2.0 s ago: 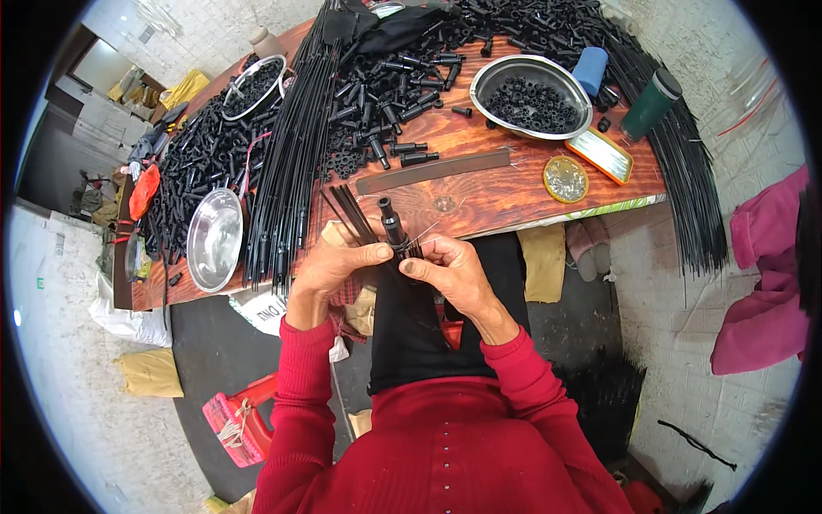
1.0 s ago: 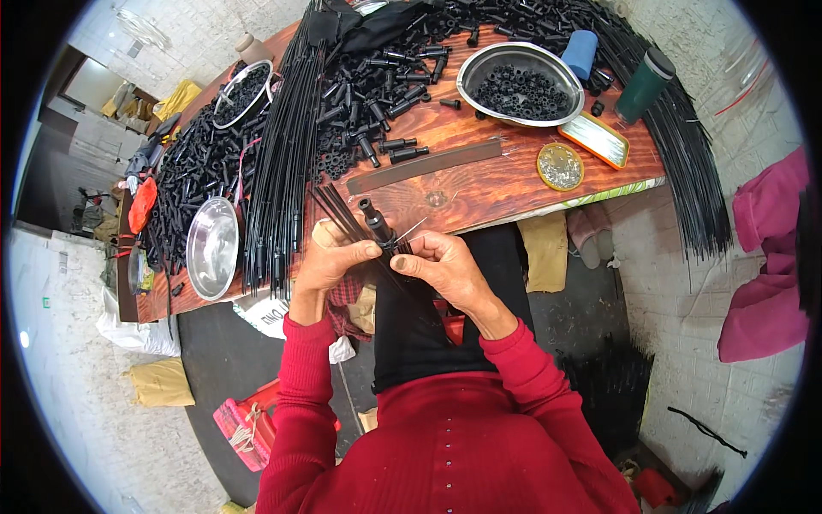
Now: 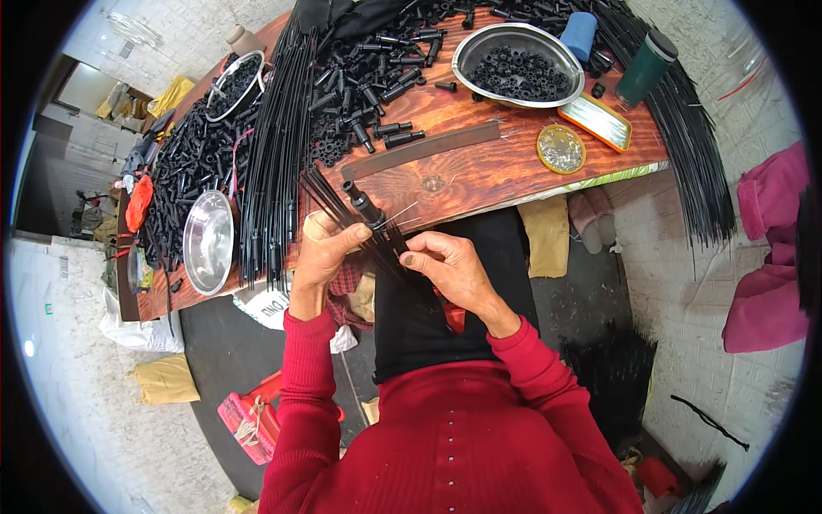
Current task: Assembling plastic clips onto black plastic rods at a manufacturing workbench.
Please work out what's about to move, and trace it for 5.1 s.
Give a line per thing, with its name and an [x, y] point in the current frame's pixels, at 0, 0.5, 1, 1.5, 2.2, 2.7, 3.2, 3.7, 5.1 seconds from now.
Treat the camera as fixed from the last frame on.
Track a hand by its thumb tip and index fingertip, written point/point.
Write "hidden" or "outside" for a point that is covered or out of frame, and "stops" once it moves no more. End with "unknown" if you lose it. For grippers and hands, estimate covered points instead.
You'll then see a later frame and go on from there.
left hand: [369, 232]/[372, 207] [368, 237]/[372, 211] [372, 238]/[372, 217] [372, 240]/[373, 216] [373, 246]/[378, 225] [378, 249]/[383, 219] [373, 246]/[378, 209] [376, 236]/[376, 212] [377, 225]/[378, 201]
right hand: [406, 258]/[405, 255] [404, 257]/[404, 256] [402, 261]/[404, 265] [403, 261]/[407, 266] [402, 262]/[409, 268] [404, 261]/[415, 271] [401, 265]/[410, 272] [402, 256]/[409, 263] [401, 238]/[402, 236]

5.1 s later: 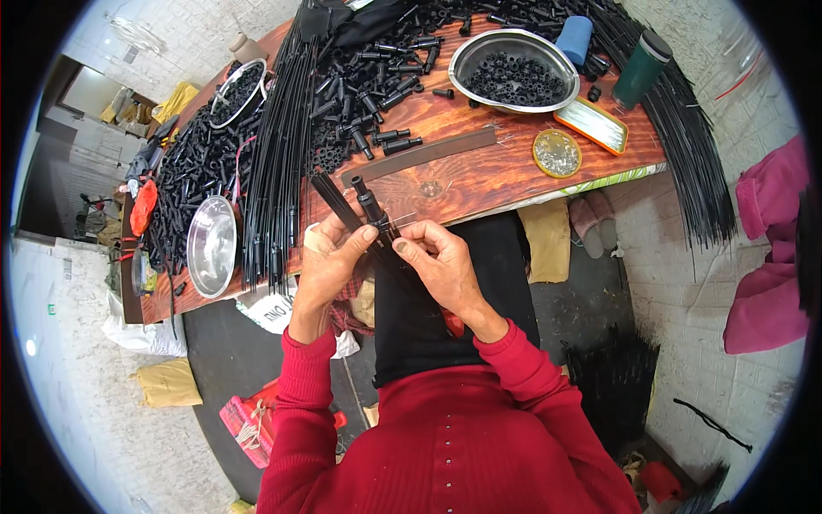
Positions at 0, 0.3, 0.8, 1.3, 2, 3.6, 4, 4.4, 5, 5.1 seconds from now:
left hand: [374, 229]/[375, 206] [376, 228]/[378, 206] [380, 224]/[384, 204] [384, 216]/[388, 196] [389, 226]/[387, 200] [400, 233]/[398, 201] [395, 229]/[392, 204] [391, 230]/[390, 201] [378, 240]/[383, 206] [378, 243]/[383, 209]
right hand: [398, 242]/[398, 240] [400, 236]/[400, 240] [401, 232]/[400, 234] [403, 234]/[412, 237] [401, 238]/[409, 232] [403, 242]/[413, 241] [397, 238]/[408, 241] [396, 240]/[395, 230] [399, 243]/[367, 245] [403, 236]/[367, 246]

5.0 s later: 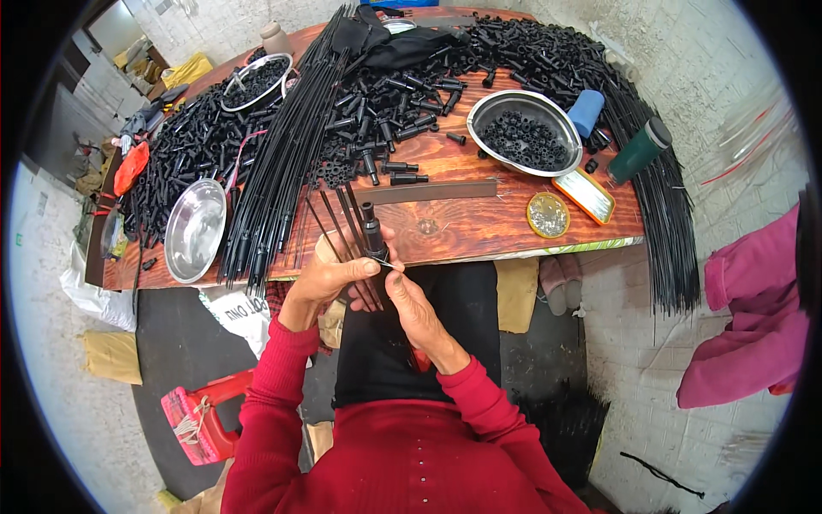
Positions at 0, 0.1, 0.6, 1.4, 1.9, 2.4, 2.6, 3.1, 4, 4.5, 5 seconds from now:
black rod bundle with wired plastic hub: [372, 253] [373, 253] [370, 256] [378, 246] [385, 242] [379, 242] [378, 244] [366, 241] [359, 248] stops
left hand: [378, 266]/[386, 234] [377, 268]/[384, 237] [372, 269]/[382, 235] [383, 259]/[390, 226] [393, 255]/[395, 224] [388, 255]/[392, 227] [383, 258]/[390, 230] [370, 252]/[377, 223] [357, 265]/[369, 232] stops
right hand: [396, 272]/[360, 267] [400, 266]/[359, 268] [393, 266]/[358, 272] [400, 273]/[401, 262] [433, 261]/[413, 246] [397, 289]/[387, 282] [406, 279]/[403, 271] [387, 272]/[395, 267] [380, 272]/[386, 265] stops

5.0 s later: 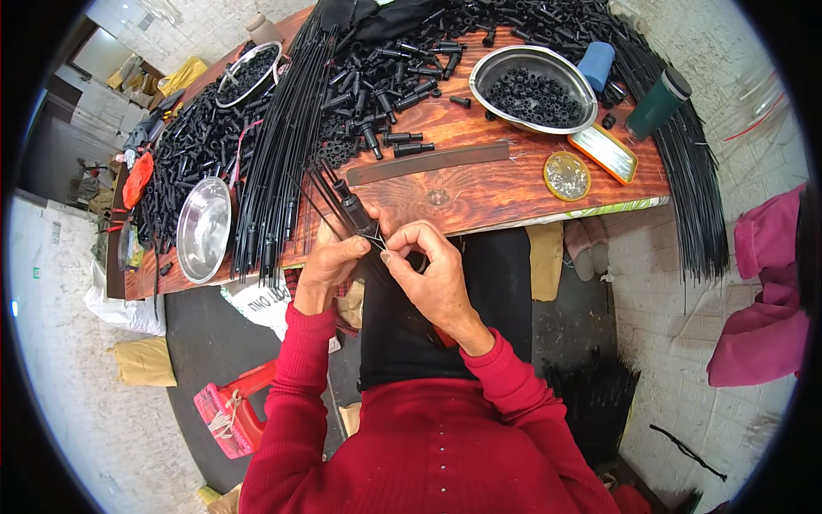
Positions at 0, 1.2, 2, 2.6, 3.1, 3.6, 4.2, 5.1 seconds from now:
black rod bundle with wired plastic hub: [363, 227] [362, 229] [368, 224] [372, 222] [370, 220] [339, 242] [325, 251] [338, 245]
left hand: [365, 246]/[374, 211] [365, 248]/[372, 213] [371, 241]/[375, 209] [379, 232]/[376, 202] [376, 232]/[378, 201] [338, 253]/[344, 217] [327, 274]/[336, 235] [343, 265]/[351, 227]
right hand: [389, 255]/[395, 245] [389, 254]/[396, 245] [394, 251]/[402, 238] [395, 249]/[402, 223] [387, 251]/[393, 236] [372, 276]/[375, 262] [360, 277]/[365, 272] [364, 266]/[362, 252]

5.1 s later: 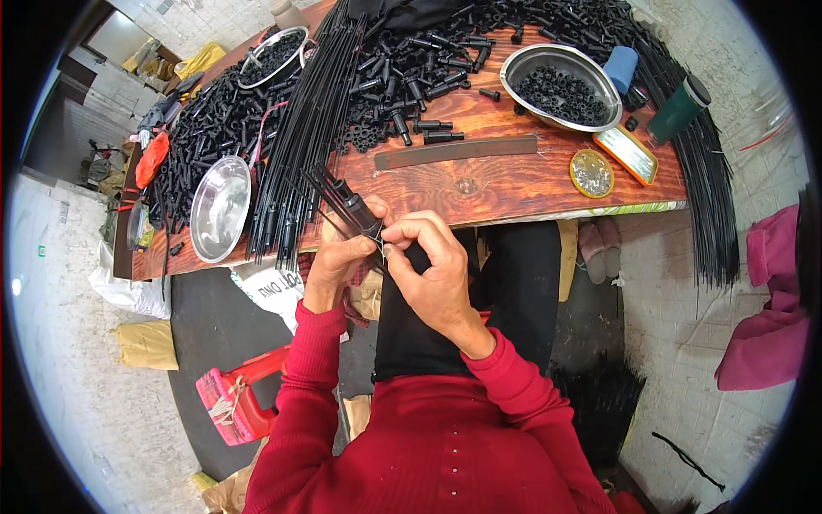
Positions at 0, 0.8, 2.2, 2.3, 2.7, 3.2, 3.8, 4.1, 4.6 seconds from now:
black rod bundle with wired plastic hub: [366, 226] [379, 223] [382, 253] [379, 257] [370, 253] [358, 241] [346, 234] [347, 230] [337, 237]
left hand: [370, 247]/[378, 209] [383, 241]/[388, 204] [395, 266]/[392, 226] [390, 274]/[388, 231] [372, 268]/[375, 223] [363, 256]/[365, 214] [348, 256]/[355, 216] [351, 253]/[356, 211] [340, 258]/[344, 218]
right hand: [392, 248]/[392, 234] [402, 243]/[399, 230] [427, 277]/[416, 262] [423, 286]/[417, 269] [396, 289]/[407, 273] [388, 282]/[393, 271] [386, 266]/[391, 258] [382, 257]/[388, 250] [379, 267]/[385, 256]

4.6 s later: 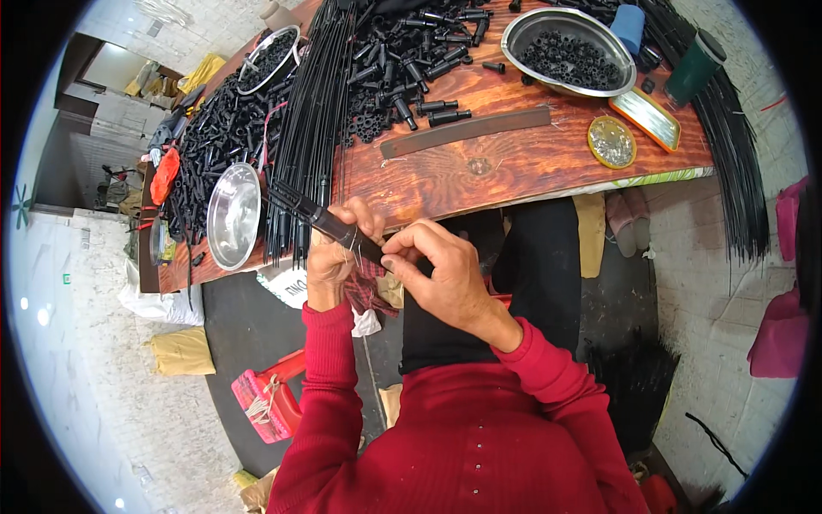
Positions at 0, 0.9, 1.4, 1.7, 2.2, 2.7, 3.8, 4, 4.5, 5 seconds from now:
black rod bundle with wired plastic hub: [344, 234] [337, 234] [351, 225] [354, 220] [364, 218] [371, 212] [382, 203] [377, 203] [366, 213] [364, 214]
left hand: [349, 255]/[349, 213] [338, 252]/[334, 212] [360, 250]/[358, 208] [361, 244]/[363, 201] [370, 239]/[370, 195] [378, 230]/[377, 191] [387, 216]/[380, 184] [384, 214]/[376, 181] [367, 223]/[369, 186] [369, 228]/[367, 190]
right hand: [392, 261]/[396, 248] [399, 264]/[400, 252] [395, 251]/[395, 238] [391, 250]/[401, 240] [396, 237]/[406, 230] [408, 229]/[414, 227] [409, 228]/[415, 218] [390, 243]/[396, 233] [404, 237]/[408, 229] [400, 224]/[403, 214]

